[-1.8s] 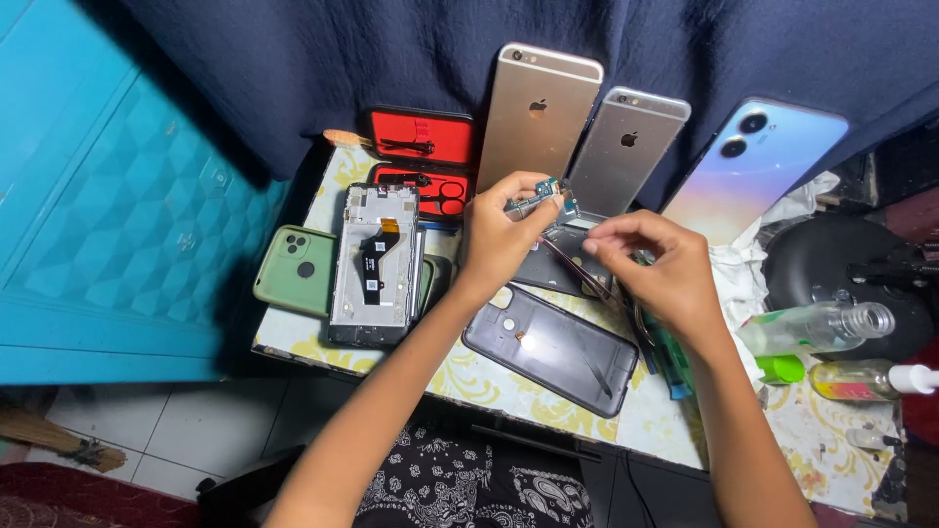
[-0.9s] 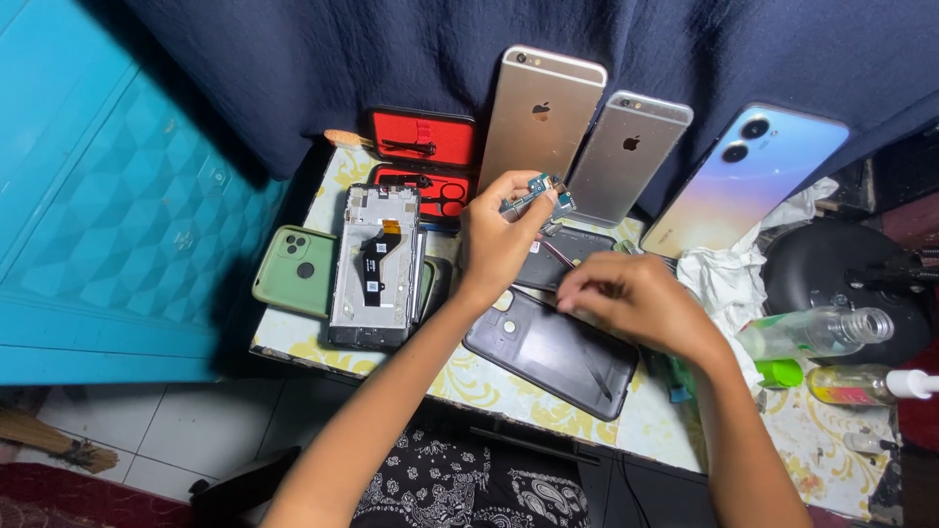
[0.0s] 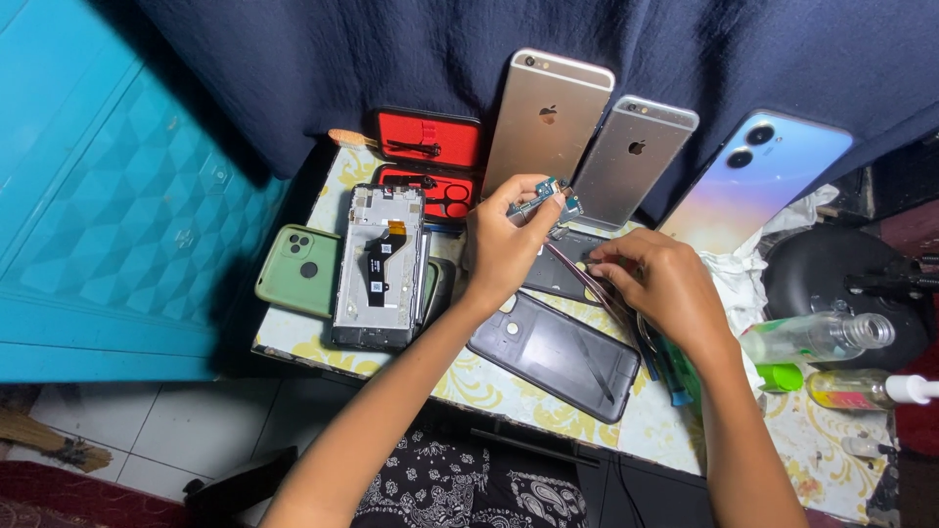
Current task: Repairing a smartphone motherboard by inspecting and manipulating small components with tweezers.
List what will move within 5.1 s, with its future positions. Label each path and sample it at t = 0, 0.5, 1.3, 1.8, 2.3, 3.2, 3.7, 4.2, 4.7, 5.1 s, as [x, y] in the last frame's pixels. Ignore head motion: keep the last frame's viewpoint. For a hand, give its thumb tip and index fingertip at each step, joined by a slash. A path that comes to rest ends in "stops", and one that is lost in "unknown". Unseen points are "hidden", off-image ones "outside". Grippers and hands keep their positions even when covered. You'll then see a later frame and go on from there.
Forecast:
blue smartphone motherboard: [549, 202] [539, 194] [536, 192] [537, 192] [533, 191] [533, 191] [542, 198] [562, 216] [580, 237] [584, 240]
purple phone back cover: [555, 356] [543, 359] [551, 343] [571, 321] [599, 271] [576, 361] [537, 348] [550, 351] stops
left hand: [561, 196]/[555, 184] [547, 186]/[542, 175] [544, 182]/[535, 170] [541, 186]/[536, 171] [538, 181]/[536, 169] [540, 179]/[537, 171] [552, 185]/[545, 175] [577, 208]/[570, 194] [601, 237]/[597, 219] [606, 244]/[603, 224]
right hand: [599, 271]/[594, 261] [522, 416]/[539, 358] [552, 391]/[560, 382] [608, 328]/[604, 326] [639, 247]/[635, 251] [601, 350]/[597, 349] [543, 396]/[552, 384] [647, 238]/[647, 219] [615, 244]/[615, 225] [617, 239]/[619, 225]

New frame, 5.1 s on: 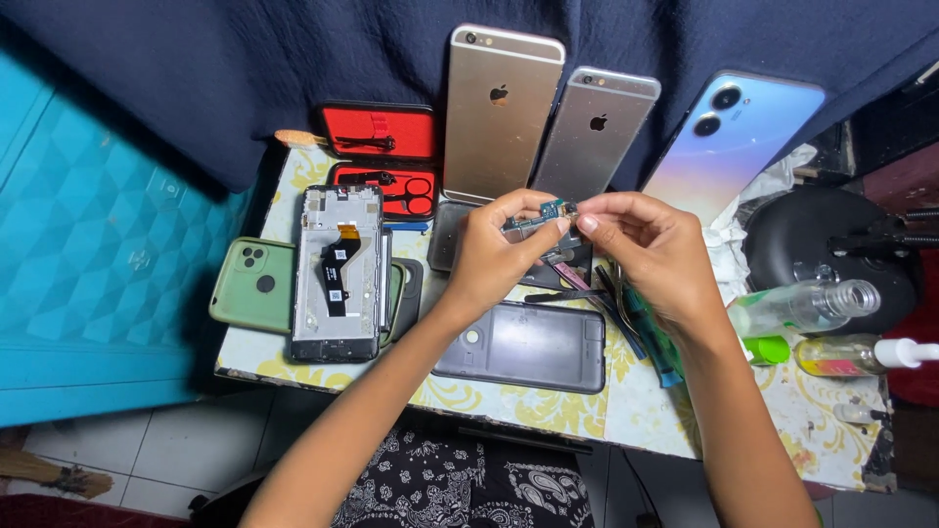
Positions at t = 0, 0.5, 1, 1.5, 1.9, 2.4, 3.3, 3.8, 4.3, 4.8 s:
blue smartphone motherboard: [546, 224] [551, 221] [549, 221] [549, 223] [550, 226] [550, 228] [547, 235] [547, 236] [526, 239] [555, 235]
left hand: [568, 227]/[564, 205] [554, 216]/[561, 196] [556, 214]/[561, 192] [559, 220]/[562, 197] [564, 223]/[561, 199] [562, 224]/[564, 199] [560, 232]/[557, 213] [552, 229]/[552, 220] [527, 227]/[536, 221] [562, 233]/[563, 214]
right hand: [579, 220]/[581, 204] [582, 218]/[585, 208] [580, 215]/[585, 207] [576, 217]/[584, 211] [578, 220]/[584, 216] [580, 221]/[587, 222] [582, 235]/[572, 228] [576, 227]/[570, 218] [570, 229]/[564, 221] [590, 213]/[586, 199]

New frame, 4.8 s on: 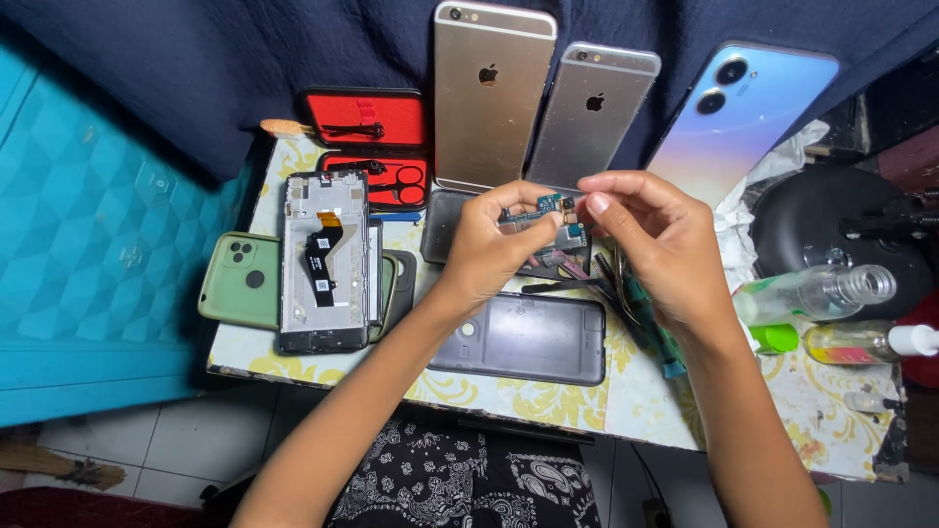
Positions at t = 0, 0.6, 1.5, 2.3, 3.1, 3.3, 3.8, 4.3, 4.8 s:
blue smartphone motherboard: [552, 224] [539, 227] [535, 219] [558, 287] [544, 214] [544, 203] stops
pink tweezers: [575, 268] [575, 268] [569, 262] [621, 213] [665, 177] [661, 197] [640, 204] [621, 235] [624, 242]
left hand: [559, 221]/[561, 202] [560, 222]/[564, 208] [551, 213]/[550, 190] [560, 303]/[572, 284] [541, 202]/[548, 184] [534, 196]/[537, 170] [554, 212]/[548, 164] stops
right hand: [587, 200]/[583, 186] [563, 220]/[571, 200] [570, 275]/[570, 261] [613, 230]/[625, 219] [625, 186]/[657, 163] [606, 192]/[641, 184] [595, 187]/[625, 192] [575, 201]/[589, 215] [587, 197]/[594, 213]

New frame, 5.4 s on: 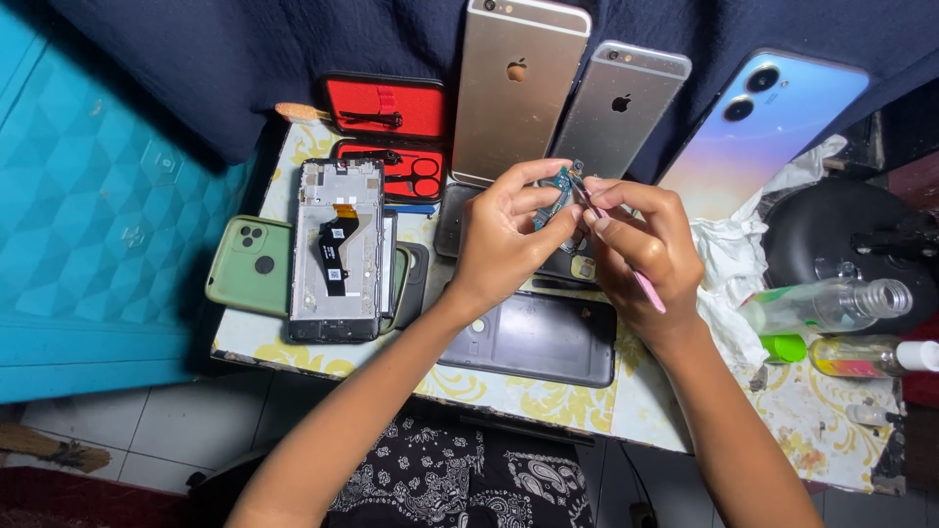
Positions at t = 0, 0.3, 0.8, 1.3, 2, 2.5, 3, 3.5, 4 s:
blue smartphone motherboard: [558, 199] [559, 200] [560, 203] [568, 206] [520, 173] [521, 175] [535, 182] stops
pink tweezers: [619, 246] [617, 246] [617, 253] [669, 244] [646, 205] [656, 198] [636, 238] [632, 242] [582, 241]
left hand: [574, 209]/[566, 163] [575, 213]/[572, 165] [579, 219]/[573, 173] [576, 219]/[573, 173] [506, 181]/[518, 138] [508, 181]/[520, 139] [524, 185]/[527, 137] [527, 185]/[532, 152] [525, 186]/[532, 153]
right hand: [587, 212]/[595, 222] [582, 213]/[585, 217] [580, 212]/[592, 223] [608, 203]/[629, 216] [619, 228]/[625, 219] [624, 218]/[632, 209] [641, 267]/[642, 249] [654, 256]/[665, 244] [618, 272]/[580, 273]

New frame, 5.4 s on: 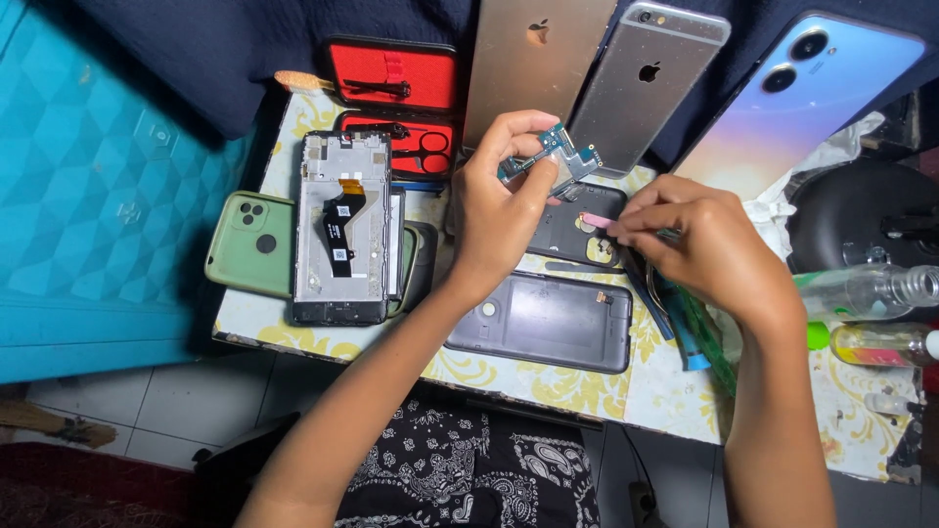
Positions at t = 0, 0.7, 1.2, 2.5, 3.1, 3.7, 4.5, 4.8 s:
blue smartphone motherboard: [558, 158] [561, 160] [559, 161] [591, 186] [603, 199] [603, 204] stops
left hand: [548, 162]/[556, 126] [551, 163]/[560, 128] [548, 165]/[557, 128] [587, 184]/[601, 151] [596, 199]/[620, 167] [601, 203]/[621, 170] [599, 196]/[619, 171] [606, 197]/[620, 173]
right hand: [626, 238]/[609, 233] [590, 311]/[581, 326] [592, 287]/[573, 282] [652, 189]/[652, 169] [656, 178]/[660, 159] [641, 182]/[644, 173] [636, 182]/[635, 176] [634, 184]/[633, 177]

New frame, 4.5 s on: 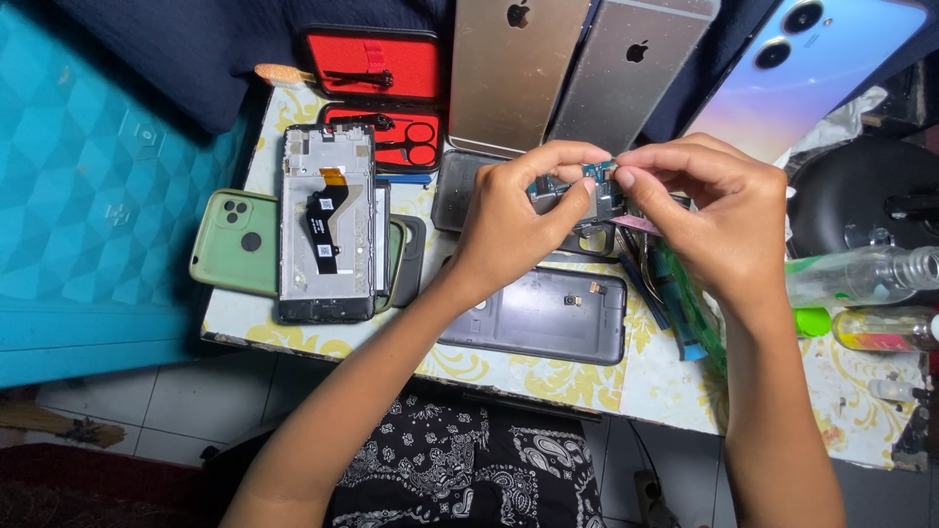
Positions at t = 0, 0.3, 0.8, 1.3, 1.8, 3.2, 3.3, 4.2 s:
blue smartphone motherboard: [587, 194] [586, 196] [582, 196] [578, 194] [570, 196] [541, 186] [543, 180] [562, 158]
small silver camera module: [613, 167] [611, 169] [609, 171] [606, 168] [597, 171] [562, 158] [562, 149] [584, 123]
left hand: [583, 183]/[603, 156] [591, 184]/[604, 158] [594, 183]/[595, 169] [593, 176]/[592, 167] [586, 176]/[586, 171] [546, 162]/[548, 154] [545, 149]/[548, 144] [564, 151]/[566, 120]
right hand: [621, 167]/[620, 161] [619, 169]/[618, 163] [624, 169]/[610, 161] [615, 181]/[605, 171] [605, 184]/[594, 178] [587, 284]/[571, 287] [585, 278]/[571, 282] [606, 235]/[590, 228]

